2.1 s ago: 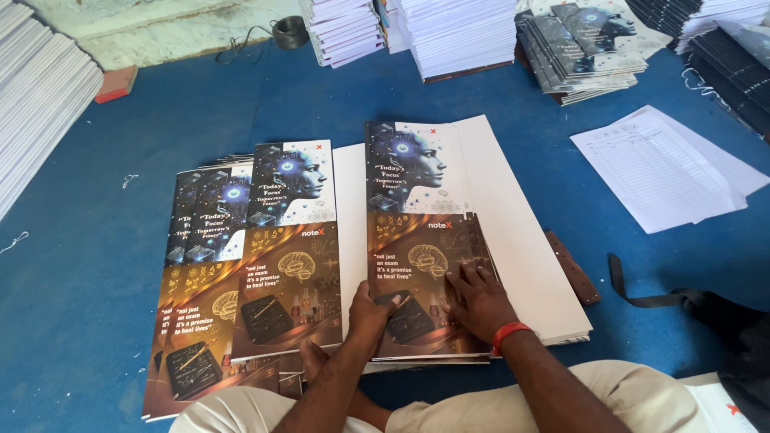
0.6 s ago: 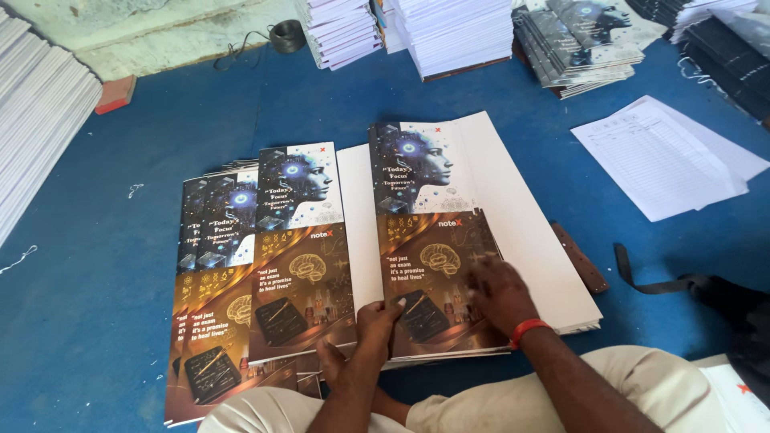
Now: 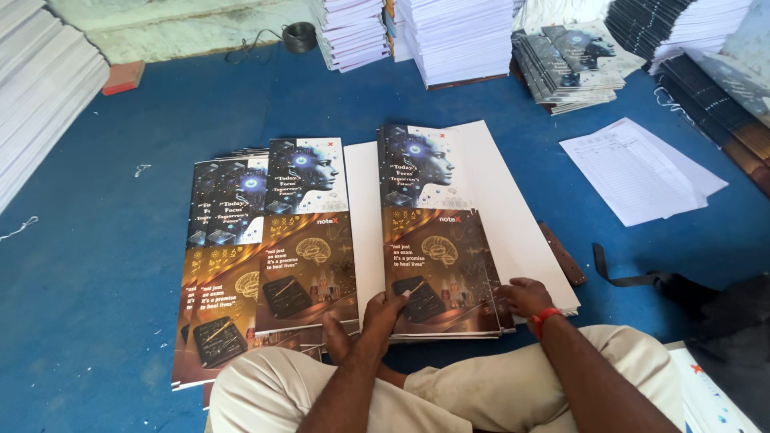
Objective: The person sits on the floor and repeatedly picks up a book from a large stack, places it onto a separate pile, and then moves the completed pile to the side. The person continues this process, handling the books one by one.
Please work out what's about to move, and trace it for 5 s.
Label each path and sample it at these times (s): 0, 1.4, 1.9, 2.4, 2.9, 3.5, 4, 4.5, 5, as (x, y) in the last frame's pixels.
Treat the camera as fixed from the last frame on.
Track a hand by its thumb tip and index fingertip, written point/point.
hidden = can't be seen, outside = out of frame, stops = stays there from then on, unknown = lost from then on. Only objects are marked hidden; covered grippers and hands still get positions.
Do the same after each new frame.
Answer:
bundle of long brown and blue printed notebooks: (433, 229) (425, 224) (472, 189) (474, 189) (477, 196) (479, 197) (474, 196) (470, 212) (477, 207)
left hand: (407, 293)/(408, 297) (402, 273)/(377, 272) (449, 291)/(433, 267) (471, 304)/(430, 249) (475, 305)/(453, 253) (469, 304)/(456, 275) (407, 275)/(399, 249) (366, 242)/(366, 230) (330, 220)/(337, 202)
right hand: (498, 288)/(509, 280) (477, 299)/(478, 302) (495, 236)/(497, 221) (443, 211)/(474, 172) (457, 174)/(480, 139) (483, 139)/(522, 108) (508, 136)/(509, 141) (529, 200)/(533, 175) (531, 190)/(546, 174)

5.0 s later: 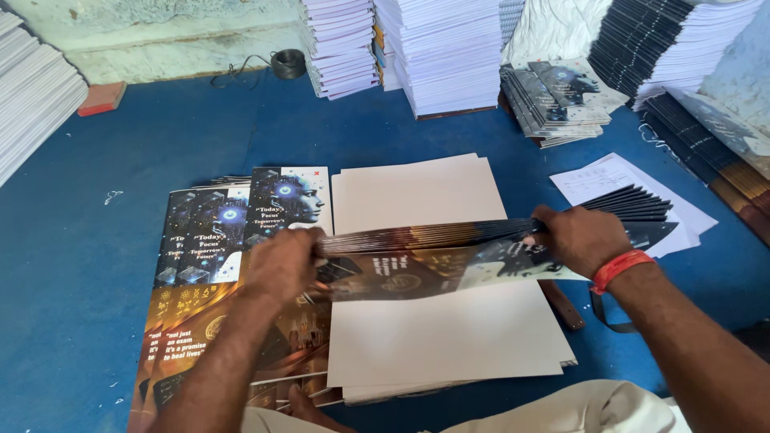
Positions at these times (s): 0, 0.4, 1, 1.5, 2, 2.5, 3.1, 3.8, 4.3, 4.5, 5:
bundle of long brown and blue printed notebooks: (469, 255) (452, 269) (450, 273) (446, 276) (453, 275) (454, 276) (452, 271) (456, 279) (446, 280) stops
left hand: (312, 267)/(321, 246) (301, 276)/(301, 256) (314, 284)/(260, 244) (309, 285)/(261, 245) (311, 284)/(275, 245) (312, 290)/(282, 245) (313, 294)/(267, 247) (312, 288)/(287, 251) (310, 283)/(291, 263) (311, 284)/(292, 263) (235, 262)/(197, 244)
right hand: (525, 239)/(540, 221) (502, 264)/(514, 239) (529, 284)/(531, 233) (531, 287)/(533, 220) (568, 296)/(579, 252) (572, 294)/(581, 264) (575, 291)/(580, 269) (572, 279)/(575, 249) (455, 295)/(461, 241) (409, 292)/(424, 259) (409, 283)/(426, 258)

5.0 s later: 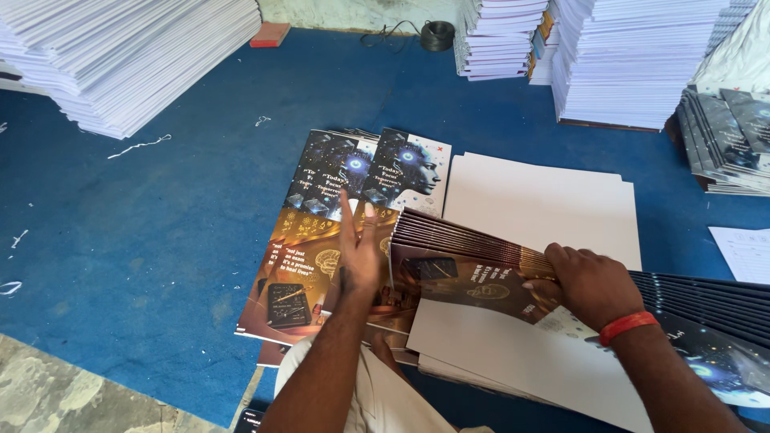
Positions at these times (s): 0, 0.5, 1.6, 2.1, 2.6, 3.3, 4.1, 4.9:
left hand: (378, 211)/(347, 185) (484, 255)/(480, 236) (458, 254)/(461, 233) (424, 247)/(436, 235) (397, 238)/(406, 231) (497, 269)/(505, 233) (500, 262)/(499, 253) (497, 258)/(500, 250)
right hand: (530, 285)/(555, 266) (532, 280)/(555, 267) (505, 255)/(502, 246) (505, 257)/(504, 249) (507, 257)/(505, 248) (512, 259)/(503, 250) (529, 273)/(529, 262) (564, 280)/(562, 273)

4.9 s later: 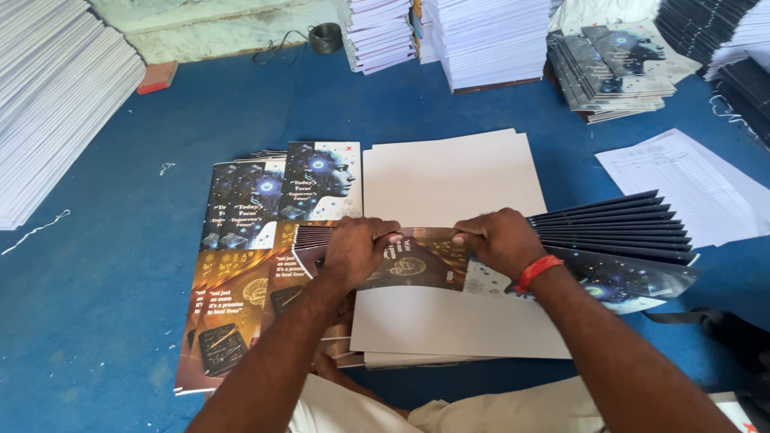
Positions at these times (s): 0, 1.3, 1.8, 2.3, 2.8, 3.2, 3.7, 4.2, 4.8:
left hand: (394, 235)/(397, 227) (442, 232)/(442, 227) (471, 238)/(476, 228) (466, 231)/(473, 231) (497, 240)/(491, 214) (499, 243)/(494, 213) (505, 237)/(502, 229) (502, 237)/(497, 230) (525, 233)/(523, 222)
right hand: (453, 238)/(452, 233) (486, 234)/(484, 223) (489, 243)/(485, 224) (514, 242)/(511, 226) (512, 240)/(510, 221) (521, 255)/(528, 193) (528, 237)/(522, 227) (547, 243)/(544, 225) (552, 232)/(545, 224)

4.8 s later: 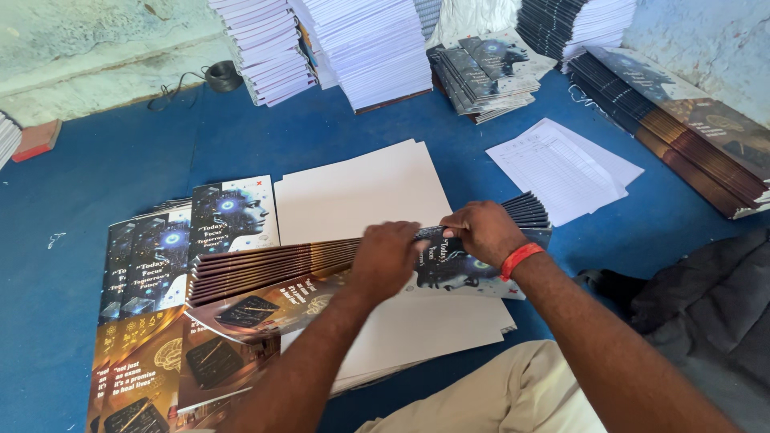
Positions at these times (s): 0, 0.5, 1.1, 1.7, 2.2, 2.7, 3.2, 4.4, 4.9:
left hand: (420, 237)/(418, 227) (434, 236)/(439, 228) stops
right hand: (447, 231)/(441, 225) (450, 242)/(440, 228) (463, 236)/(459, 224) (482, 242)/(481, 190) (483, 244)/(476, 208) (503, 227)/(491, 216) (522, 231)/(510, 209) (450, 253)/(445, 199) (501, 236)/(499, 209)

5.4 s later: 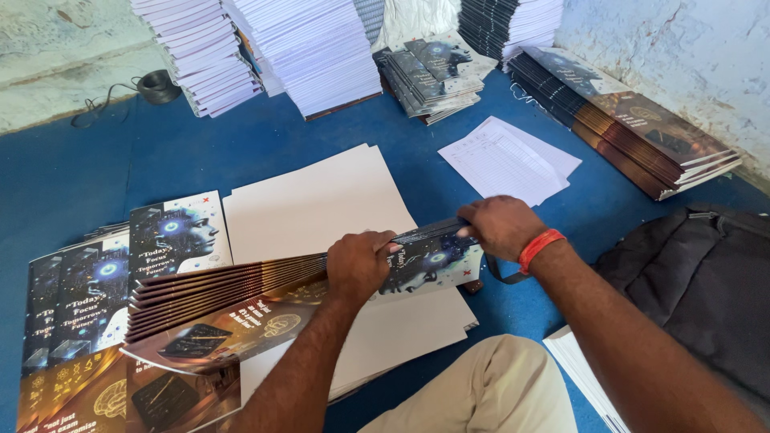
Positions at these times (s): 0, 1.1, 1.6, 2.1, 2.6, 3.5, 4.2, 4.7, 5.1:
bundle of long brown and blue printed notebooks: (334, 279) (337, 284) (343, 280) (347, 277) (345, 279) (345, 280) (307, 233) (257, 168) (234, 198)
left hand: (390, 246)/(393, 238) (263, 312)/(233, 258) (209, 330)/(160, 283) (208, 327)/(150, 286) (213, 323)/(210, 293) (362, 284)/(350, 275) (296, 210)/(292, 207) (154, 177)/(162, 161) (150, 213)/(164, 203)
right hand: (460, 236)/(466, 222) (448, 251)/(446, 204) (476, 250)/(482, 203) (476, 249)/(488, 194) (476, 246)/(492, 223) (479, 248)/(490, 231) (480, 248)/(521, 189) (488, 266)/(467, 257) (524, 281)/(448, 277)

